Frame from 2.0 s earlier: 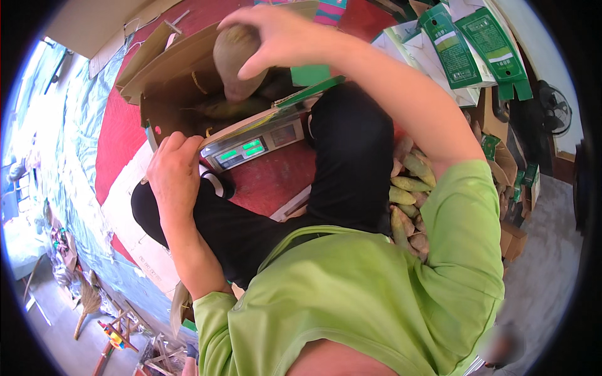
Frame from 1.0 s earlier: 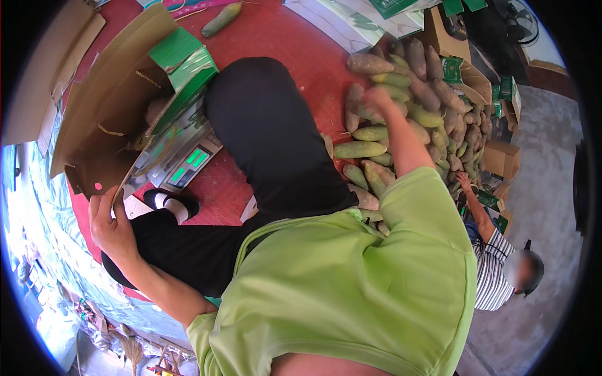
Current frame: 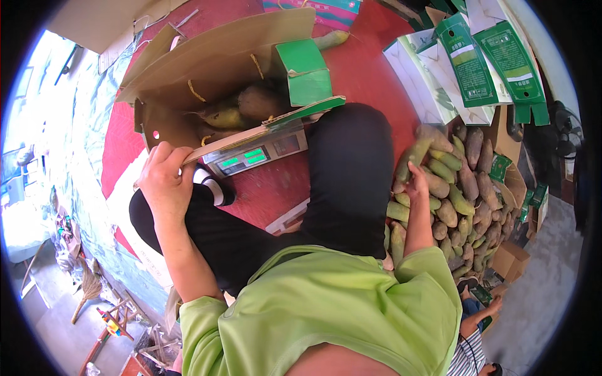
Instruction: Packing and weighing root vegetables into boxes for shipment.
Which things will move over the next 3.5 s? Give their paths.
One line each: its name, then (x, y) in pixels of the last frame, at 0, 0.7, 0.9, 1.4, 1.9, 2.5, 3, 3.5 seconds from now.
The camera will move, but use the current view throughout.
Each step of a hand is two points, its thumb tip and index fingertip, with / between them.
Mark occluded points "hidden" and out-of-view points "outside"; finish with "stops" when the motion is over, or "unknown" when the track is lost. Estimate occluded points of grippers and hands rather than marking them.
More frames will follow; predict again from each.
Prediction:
green and white cardboard gift box: (226, 94) (214, 99) (217, 98) (234, 88) (235, 84) (233, 94) (230, 92) (220, 102)
long dark green radish: (412, 160) (247, 86) (218, 98) stops
long reddish-brown radish: (410, 173) (410, 173) (410, 173) (410, 173) (410, 173) (406, 166) (406, 151) (360, 40)
left hand: (192, 159)/(189, 152) (198, 157)/(193, 153) (196, 157)/(193, 152) (186, 150)/(186, 143) (182, 149)/(180, 140) (189, 155)/(183, 146) (202, 162)/(195, 152) (201, 157)/(197, 149)
right hand: (410, 162)/(409, 159) (221, 82)/(238, 68) (205, 70)/(228, 62) (407, 102)/(405, 94) (400, 184)/(407, 180) (392, 183)/(403, 183) (401, 165)/(399, 166) (412, 80)/(396, 56)

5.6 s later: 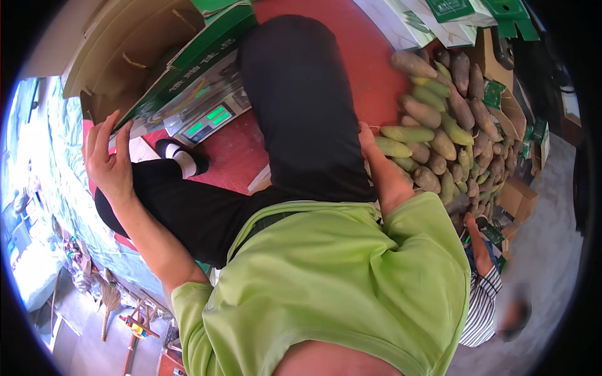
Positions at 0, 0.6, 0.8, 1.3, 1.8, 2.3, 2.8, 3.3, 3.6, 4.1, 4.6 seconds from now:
green and white cardboard gift box: (155, 66) (129, 73) (109, 74) (65, 103) (85, 117) (43, 237) (111, 271) (136, 266) (112, 273) hidden hidden
left hand: (126, 126)/(118, 116) (130, 132)/(116, 123) (129, 129)/(114, 121) (128, 132)/(125, 128) (119, 150)/(119, 147) (89, 229)/(88, 230) (145, 290)/(148, 291) (150, 285)/(145, 283) (119, 242)/(115, 237) (143, 133)/(142, 122) (161, 122)/(160, 115)
right hand: (343, 134)/(357, 123) (350, 123)/(351, 120) (354, 114)/(354, 112) outside outside (40, 111)/(42, 104) (108, 215)/(107, 212) (103, 206)/(103, 199) (132, 71)/(135, 66) outside outside/(489, 6)

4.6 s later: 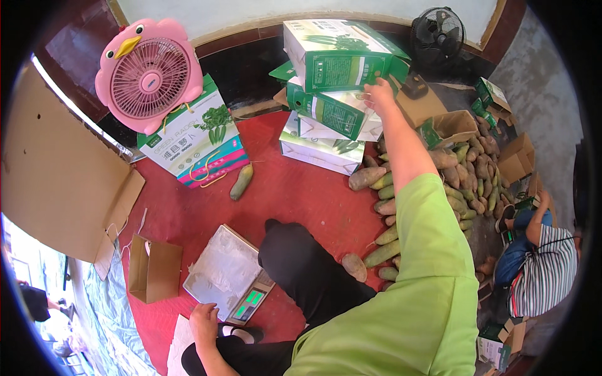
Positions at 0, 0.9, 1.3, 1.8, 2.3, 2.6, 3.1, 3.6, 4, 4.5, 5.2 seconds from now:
green and white cardboard gift box: (343, 56) (326, 60) (285, 78) (193, 242) (197, 260) (195, 263) (198, 273) (194, 277) (194, 279) (189, 282) (199, 282)
left hand: (217, 311)/(214, 306) (220, 310)/(217, 307) (212, 313)/(209, 309) (183, 322)/(165, 314) (194, 322)/(169, 310) (189, 326)/(187, 323) (193, 327)/(192, 325) (158, 328)/(164, 326) (155, 333)/(162, 329) (193, 328)/(183, 321) (209, 329)/(207, 329)
right hand: (363, 86)/(375, 79) (342, 78)/(352, 72) (306, 75)/(315, 59) (222, 244)/(209, 227) (251, 223)/(243, 218) (242, 216)/(229, 216) (243, 223)/(240, 219) (242, 208)/(237, 204) (243, 211)/(241, 210) (223, 207)/(216, 203) (189, 243)/(194, 247)

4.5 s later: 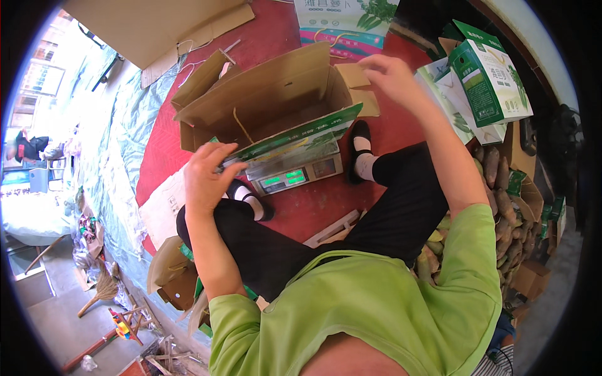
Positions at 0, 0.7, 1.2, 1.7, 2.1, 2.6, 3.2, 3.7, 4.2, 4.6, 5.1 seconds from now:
green and white cardboard gift box: (273, 113) (269, 122) (271, 130) (277, 131) (279, 131) (277, 129) (276, 126) (271, 132) (275, 117) (256, 121) (257, 123)
left hand: (238, 163)/(233, 148) (254, 175)/(252, 173) (202, 81)/(205, 81) (244, 105)/(246, 106) (249, 91)/(248, 91) (258, 78)/(258, 78) (255, 92)/(261, 90) (212, 76)/(220, 69) (243, 153)/(249, 151) (216, 151)/(211, 151) (225, 149)/(219, 141)
right hand: (366, 72)/(359, 65) (291, 81)/(290, 89) (295, 87)/(296, 94) (294, 92)/(296, 101) (294, 91)/(297, 101) (293, 95)/(298, 101) (304, 106)/(312, 109) (314, 106)/(320, 105) (315, 113)/(319, 112) (327, 136)/(317, 127) (339, 121)/(323, 119)

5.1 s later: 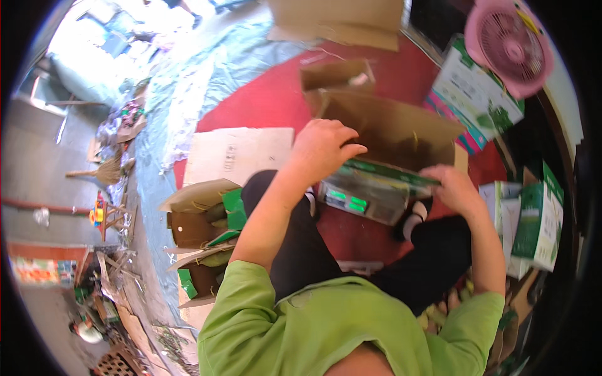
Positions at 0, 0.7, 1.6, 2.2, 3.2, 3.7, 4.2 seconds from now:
green and white cardboard gift box: (386, 146) (384, 143) (376, 132) (388, 148) (380, 142) (387, 147) (382, 138)
short brown radish: hidden (427, 282) (398, 285) (416, 275) (369, 156) (389, 166) (389, 166)
left hand: (355, 148)/(351, 138) (330, 154)/(333, 146) (315, 145)/(315, 138) (331, 162)/(336, 157) (331, 164)/(339, 160) (326, 157)/(336, 152) (323, 148)/(326, 139)
right hand: (436, 186)/(426, 177) (473, 228)/(478, 217) (394, 291)/(410, 290) (408, 279)/(427, 274) (382, 174)/(367, 142) (456, 172)/(456, 150) (420, 309)/(425, 304)

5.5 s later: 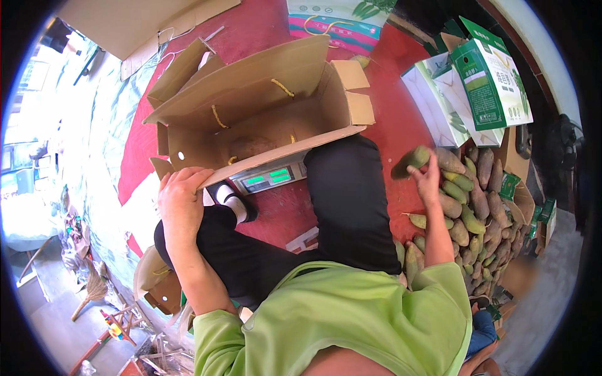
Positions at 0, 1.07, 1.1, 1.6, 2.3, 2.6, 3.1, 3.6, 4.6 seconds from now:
green and white cardboard gift box: (259, 113) (247, 116) (249, 114) (253, 105) (243, 109) (249, 107) (252, 103) (227, 119) (237, 100)
light green radish: (411, 162) (263, 128) (263, 128) hidden hidden hidden hidden hidden hidden
green radish: (411, 263) (411, 263) (411, 263) (411, 263) (418, 259) (419, 259) (424, 197) (274, 73) hidden
left hand: (201, 184)/(209, 170) (198, 179)/(208, 165) (195, 179)/(206, 164) (189, 170)/(189, 159) (185, 166)/(185, 156) (189, 169)/(190, 156) (190, 170)/(192, 161) (193, 171)/(195, 161) (181, 163)/(178, 155)
right hand: (411, 169)/(424, 150) (271, 91)/(263, 64) (295, 85)/(288, 61) (418, 218)/(423, 213) (400, 258)/(411, 248) (401, 252)/(406, 246) (408, 188)/(420, 172) (264, 97)/(252, 52) (391, 248)/(394, 246)

